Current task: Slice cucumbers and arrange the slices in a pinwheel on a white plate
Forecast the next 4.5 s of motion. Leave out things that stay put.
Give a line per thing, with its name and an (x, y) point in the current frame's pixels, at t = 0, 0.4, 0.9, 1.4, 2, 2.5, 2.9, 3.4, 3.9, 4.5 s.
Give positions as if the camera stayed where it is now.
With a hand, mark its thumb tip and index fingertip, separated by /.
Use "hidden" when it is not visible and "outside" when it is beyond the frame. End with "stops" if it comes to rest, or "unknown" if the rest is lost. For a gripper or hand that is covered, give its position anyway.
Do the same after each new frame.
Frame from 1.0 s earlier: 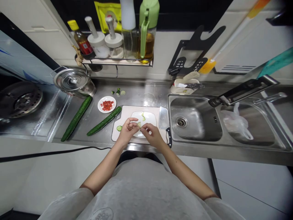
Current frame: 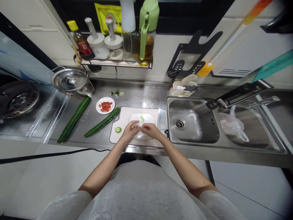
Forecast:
thin cucumber slice: (140, 127) (142, 117) stops
thin cucumber slice: hidden hidden hidden hidden hidden hidden (119, 129) (118, 129) (119, 130) (131, 130)
left hand: (141, 128)/(139, 121) (141, 120)/(140, 115) (140, 118)/(141, 115) (140, 118)/(140, 115) (142, 117)/(141, 117) (119, 125)/(118, 123) (119, 129)/(118, 128) (118, 130)/(116, 129) (117, 130)/(117, 130) (133, 132)/(131, 126)
right hand: (142, 129)/(143, 132) (144, 119)/(145, 120) (146, 117)/(145, 118) (146, 117)/(145, 116) (153, 115)/(154, 117) (185, 132)/(185, 131) (179, 130)/(179, 130) (173, 129)/(173, 129) (164, 130)/(163, 130) (134, 131)/(133, 131)

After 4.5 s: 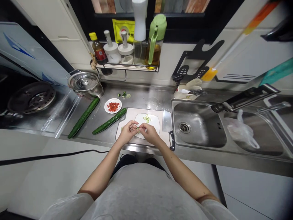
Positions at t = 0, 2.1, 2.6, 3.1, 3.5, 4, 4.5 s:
thin cucumber slice: (138, 128) (155, 125) (156, 126) stops
left hand: (140, 130)/(137, 124) (154, 126)/(153, 123) (154, 126)/(154, 125) stops
right hand: (140, 129)/(139, 130) (157, 128)/(156, 129) stops

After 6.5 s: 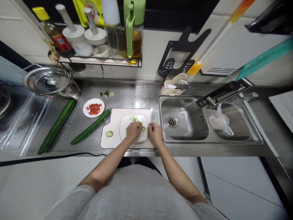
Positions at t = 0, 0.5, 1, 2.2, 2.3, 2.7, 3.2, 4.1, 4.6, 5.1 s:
thin cucumber slice: (109, 134) (109, 134) (109, 134) (109, 134) (110, 133) (123, 133) (126, 133) (126, 133) (132, 134) (142, 127)
left hand: (142, 126)/(141, 126) (109, 128)/(109, 127) (107, 133)/(107, 131) (108, 134)/(107, 134) (111, 133)/(108, 133) (122, 133)/(120, 131) (121, 129)/(124, 131) (126, 135)/(124, 127) (133, 136)/(131, 133) (142, 128)/(140, 127)
right hand: (150, 126)/(149, 125) (153, 125)/(152, 124) (148, 125)/(148, 125) (147, 130)/(146, 130) (146, 130)/(144, 129) (130, 132)/(128, 129) (127, 132)/(128, 134) (128, 135)/(129, 140) (134, 135)/(137, 138) (144, 126)/(146, 128)

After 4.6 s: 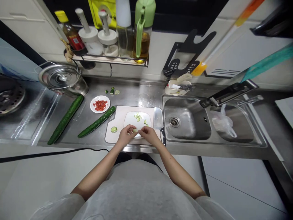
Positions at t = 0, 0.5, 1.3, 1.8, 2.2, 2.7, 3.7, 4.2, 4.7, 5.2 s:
thin cucumber slice: (136, 130) (146, 124) stops
left hand: (137, 132)/(136, 129) (145, 125)/(144, 124) (144, 124)/(144, 123) (145, 124)/(144, 123) (145, 124)/(145, 125) (144, 124)/(145, 124) (116, 125)/(115, 124) (112, 129)/(111, 127) (113, 130)/(113, 129) (112, 129)/(113, 128)
right hand: (139, 131)/(141, 134) (147, 123)/(150, 126) (148, 123)/(149, 123) (148, 123)/(150, 122) (150, 122)/(152, 121) (150, 122)/(151, 122) (161, 122)/(161, 123) (159, 123)/(160, 125) (156, 126)/(157, 127) (145, 126)/(146, 128)

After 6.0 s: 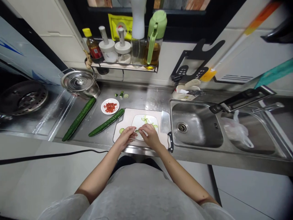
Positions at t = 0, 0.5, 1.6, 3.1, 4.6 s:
thin cucumber slice: (137, 131) (139, 130) (142, 133) stops
left hand: (136, 127)/(136, 128) (140, 132)/(138, 126) (143, 135)/(141, 131) (141, 134)/(142, 132) (142, 132)/(142, 130)
right hand: (140, 130)/(138, 131) (142, 134)/(139, 134) (145, 136)/(143, 138) (145, 136)/(145, 137) (148, 134)/(146, 133)

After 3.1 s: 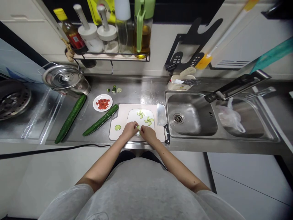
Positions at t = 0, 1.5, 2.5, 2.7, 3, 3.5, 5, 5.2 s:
thin cucumber slice: (118, 127) (118, 127) (118, 126) (117, 127) (125, 128) (132, 127) (140, 127) (140, 127)
left hand: (137, 129)/(138, 126) (138, 127)/(137, 124) (117, 128)/(117, 127) (118, 126)/(117, 125) (125, 127)/(124, 123) (131, 124)/(132, 123) (138, 129)/(137, 129) (138, 129)/(137, 129)
right hand: (141, 130)/(141, 131) (144, 128)/(143, 127) (152, 129)/(151, 128) (151, 129)/(150, 128) (138, 127)/(137, 124) (136, 126)/(135, 126) (142, 127)/(143, 129) (142, 128)/(143, 129)

